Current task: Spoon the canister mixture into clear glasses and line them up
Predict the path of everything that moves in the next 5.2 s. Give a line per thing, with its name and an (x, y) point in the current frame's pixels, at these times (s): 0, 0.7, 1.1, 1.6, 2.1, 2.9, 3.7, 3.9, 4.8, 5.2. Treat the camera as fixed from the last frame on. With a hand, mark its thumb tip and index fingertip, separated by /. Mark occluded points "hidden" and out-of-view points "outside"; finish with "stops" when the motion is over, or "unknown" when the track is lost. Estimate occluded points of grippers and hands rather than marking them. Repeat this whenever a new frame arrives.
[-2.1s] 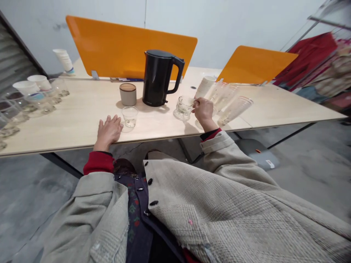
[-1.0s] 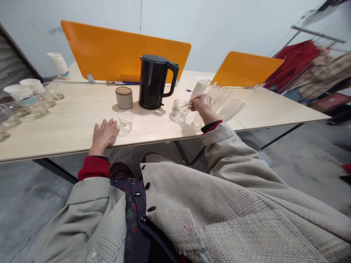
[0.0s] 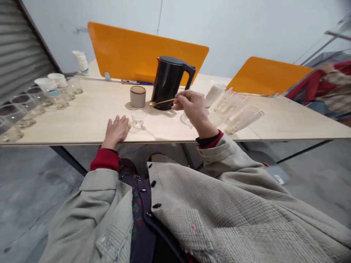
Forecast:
gold long-handled spoon: (166, 101) (143, 113) (144, 114) (151, 106) (201, 108) (191, 122) stops
right hand: (174, 94)/(175, 98) (148, 105)/(146, 111) (148, 107)/(148, 113) (158, 95)/(158, 103) (207, 103)/(205, 105) (158, 122)/(161, 112) (142, 127)/(149, 118) stops

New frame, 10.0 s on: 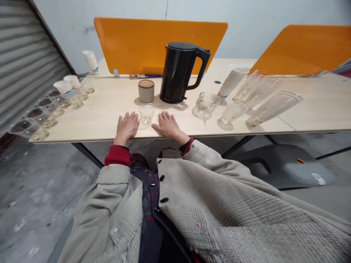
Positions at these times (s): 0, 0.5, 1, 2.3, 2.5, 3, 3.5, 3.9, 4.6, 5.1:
clear plastic cup: (146, 114) (146, 114) (146, 114) (144, 114) (128, 104) (87, 111) (72, 114) (71, 115) (70, 104) (70, 104)
left hand: (138, 120)/(138, 114) (138, 120)/(138, 114) (138, 121)/(138, 114) (137, 126)/(138, 121) (138, 126)/(138, 122) (140, 131)/(141, 126) (143, 133)/(144, 124) (143, 134)/(146, 124) (139, 127)/(139, 125) (137, 124)/(137, 119)
right hand: (152, 125)/(159, 114) (152, 125)/(159, 114) (152, 125)/(159, 114) (140, 117)/(145, 108) (126, 109)/(131, 100) (85, 112)/(91, 105) (75, 118)/(77, 109) (74, 118)/(78, 111) (105, 114)/(107, 107) (227, 113)/(226, 113)

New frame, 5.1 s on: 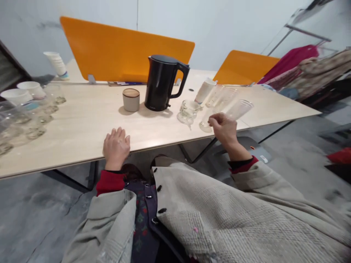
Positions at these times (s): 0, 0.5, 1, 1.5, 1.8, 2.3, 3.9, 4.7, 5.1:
clear plastic cup: (211, 117) (212, 116) (214, 115) (229, 95) (157, 113) (135, 118) (140, 121) stops
grey ceramic canister: (131, 102) (131, 102) (131, 102) (131, 102) (131, 102) (131, 102) (151, 113) (143, 134) (135, 136)
round wooden lid: (131, 93) (131, 93) (131, 93) (131, 93) (131, 93) (131, 93) (152, 104) (147, 125) (139, 129)
left hand: (127, 137)/(125, 130) (127, 136)/(125, 130) (127, 135)/(126, 131) (127, 136)/(125, 130) (127, 136)/(125, 131) (128, 137)/(126, 131) (128, 138)/(125, 131) (150, 141)/(135, 121) (143, 142)/(128, 125)
right hand: (209, 120)/(207, 120) (213, 117)/(210, 118) (212, 115)/(213, 117) (222, 100)/(216, 104) (155, 115)/(153, 120) (135, 120)/(134, 124) (147, 110)/(152, 97) (137, 134)/(142, 115) (127, 135)/(134, 120)

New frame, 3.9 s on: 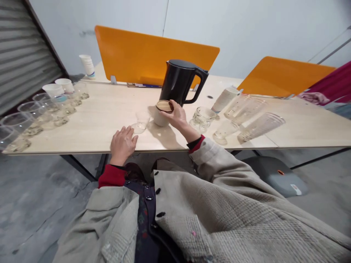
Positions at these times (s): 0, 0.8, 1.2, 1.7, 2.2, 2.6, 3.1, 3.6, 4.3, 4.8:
gold long-handled spoon: (202, 126) (202, 126) (202, 126) (202, 126) (204, 123) (205, 121) (216, 107) (156, 129) (160, 123) (163, 112)
grey ceramic canister: (162, 115) (150, 135) (143, 136) (145, 133) stops
round wooden lid: (164, 106) (154, 126) (146, 130) (167, 112) (188, 132) stops
left hand: (136, 136)/(135, 130) (156, 143)/(145, 121) (150, 143)/(138, 124) (150, 143)/(137, 125) (149, 142)/(136, 125) (148, 141)/(135, 125) (149, 143)/(136, 126) stops
right hand: (158, 112)/(166, 99) (144, 134)/(152, 116) (134, 133)/(144, 120) (159, 113)/(162, 106) (185, 125)/(193, 120) (210, 111)/(207, 114) (237, 108)/(229, 109) (158, 125)/(155, 129) (171, 112)/(168, 119) (183, 104)/(176, 109)

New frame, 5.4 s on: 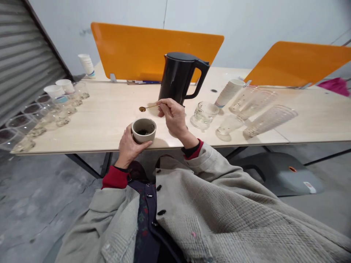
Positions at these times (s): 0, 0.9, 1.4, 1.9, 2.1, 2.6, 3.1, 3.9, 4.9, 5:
gold long-handled spoon: (155, 106) (153, 106) (153, 105) (152, 107) (154, 104) (156, 103) (155, 103) (216, 95) hidden hidden
round wooden lid: (186, 129) (186, 129) (186, 129) (186, 129) (186, 129) (186, 129) (186, 129) (186, 129) (178, 129) (177, 129)
right hand: (161, 102)/(156, 106) (158, 101)/(154, 106) (158, 102)/(153, 106) (156, 104)/(151, 109) (161, 102)/(155, 105) (161, 103)/(155, 104) (162, 103)/(156, 104) (231, 95)/(220, 96) (170, 131)/(174, 119) (169, 132)/(173, 121)

